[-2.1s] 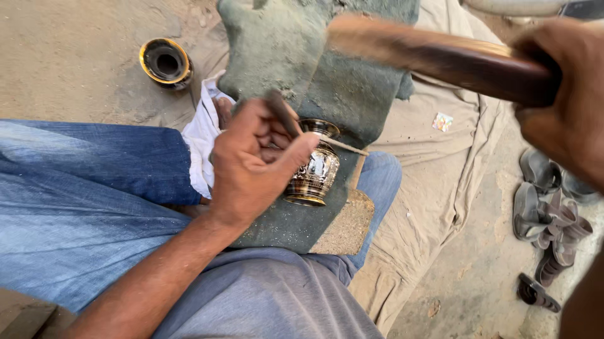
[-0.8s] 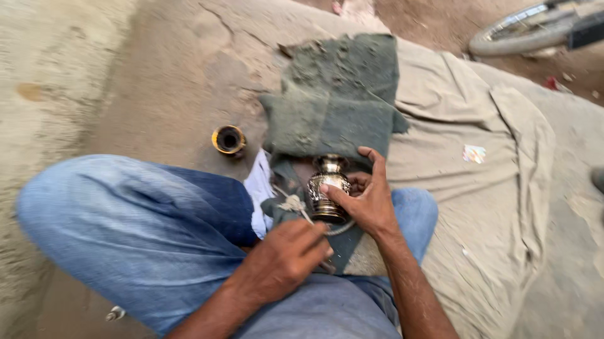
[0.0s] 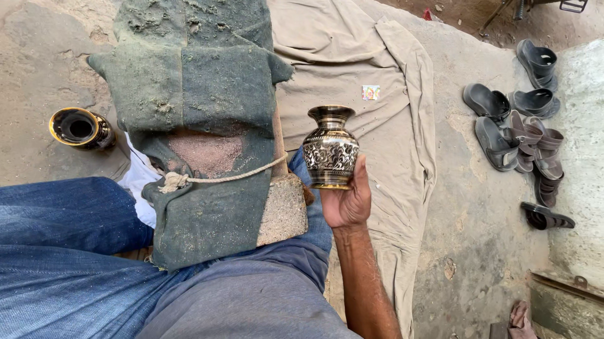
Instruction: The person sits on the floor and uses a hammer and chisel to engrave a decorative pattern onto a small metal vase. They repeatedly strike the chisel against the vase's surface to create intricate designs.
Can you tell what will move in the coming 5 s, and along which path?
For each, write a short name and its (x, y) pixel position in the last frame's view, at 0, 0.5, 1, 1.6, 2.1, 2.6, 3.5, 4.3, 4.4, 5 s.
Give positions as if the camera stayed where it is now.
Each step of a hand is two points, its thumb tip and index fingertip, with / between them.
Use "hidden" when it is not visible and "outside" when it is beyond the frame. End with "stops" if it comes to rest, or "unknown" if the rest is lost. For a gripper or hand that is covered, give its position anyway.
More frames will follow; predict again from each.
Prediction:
engraved black and brass vase: (330, 150) (342, 141) (346, 145) (337, 153) (322, 148) (215, 166) stops
wooden stick mallet: (308, 195) (308, 195) (308, 195) (308, 195) (308, 195) hidden hidden hidden hidden (349, 179)
dark metal chisel: hidden hidden hidden hidden (201, 183) (207, 227) (207, 212) (190, 274) (186, 248) (253, 150)
knotted white rope: (226, 178) (226, 178) (226, 178) (226, 178) (239, 165) (235, 213) (234, 177) (251, 177) stops
left hand: (287, 304)/(296, 279) (292, 314)/(309, 284) (284, 324)/(307, 287) (244, 276)/(268, 244) (210, 181)/(210, 168) (233, 221)/(229, 211) (211, 207)/(222, 185) (195, 288)/(207, 263) (188, 265)/(198, 239) (256, 169)/(259, 137)
right hand: (367, 155)/(340, 143) (372, 147)/(339, 122) (373, 152)/(340, 123) (379, 148)/(324, 125) (305, 179)/(330, 104) (251, 172)/(199, 146) (285, 134)/(282, 117) (276, 122)/(272, 114) (263, 134)/(257, 134) (325, 200)/(336, 181)

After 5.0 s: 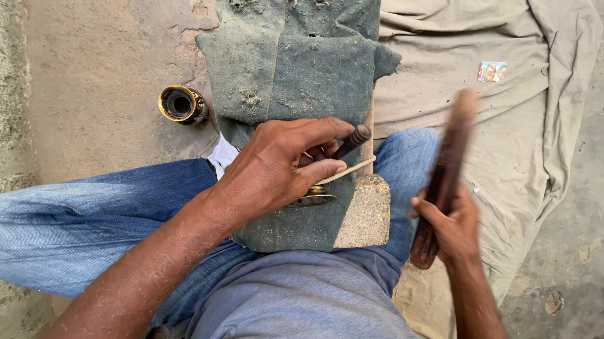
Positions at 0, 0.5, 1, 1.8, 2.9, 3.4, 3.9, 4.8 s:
wooden stick mallet: (445, 179) (492, 152) (441, 155) (456, 164) (456, 189) (507, 182) (467, 195) (458, 135)
dark metal chisel: (343, 148) (342, 147) (342, 143) (347, 146) (352, 153) (356, 154) (356, 157) (328, 140)
left hand: (343, 170)/(352, 134) (339, 164)/(346, 124) (341, 163)/(346, 126) (342, 166)/(355, 127) (344, 173)/(370, 134) (344, 174)/(375, 135) (344, 174)/(376, 138) (332, 160)/(329, 116)
right hand: (412, 201)/(429, 180) (452, 217)/(484, 193) (446, 207)/(466, 176) (457, 216)/(482, 199) (450, 227)/(477, 217) (452, 221)/(475, 212) (450, 237)/(475, 223) (512, 176)/(521, 142)

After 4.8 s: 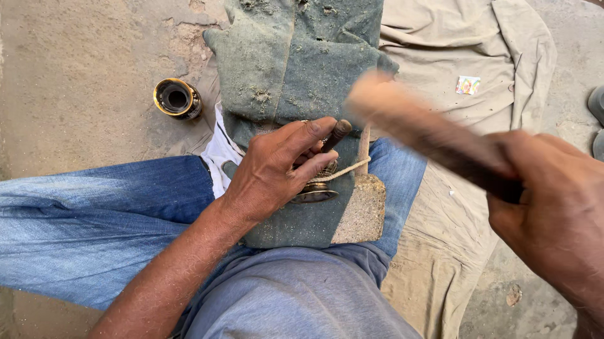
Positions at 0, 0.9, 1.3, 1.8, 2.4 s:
wooden stick mallet: (444, 141) (440, 154) (441, 158) (512, 139) (508, 143)
dark metal chisel: (331, 140) (338, 144) (339, 146) (343, 148) (346, 149)
left hand: (333, 160)/(333, 118) (336, 163)/(346, 124) (336, 165)/(349, 125) (338, 167)/(356, 128) (340, 167)/(361, 129)
right hand: (490, 178)/(499, 148) (475, 191)/(483, 160) (472, 191)/(481, 167) (470, 183)/(491, 163) (474, 182)/(502, 170)

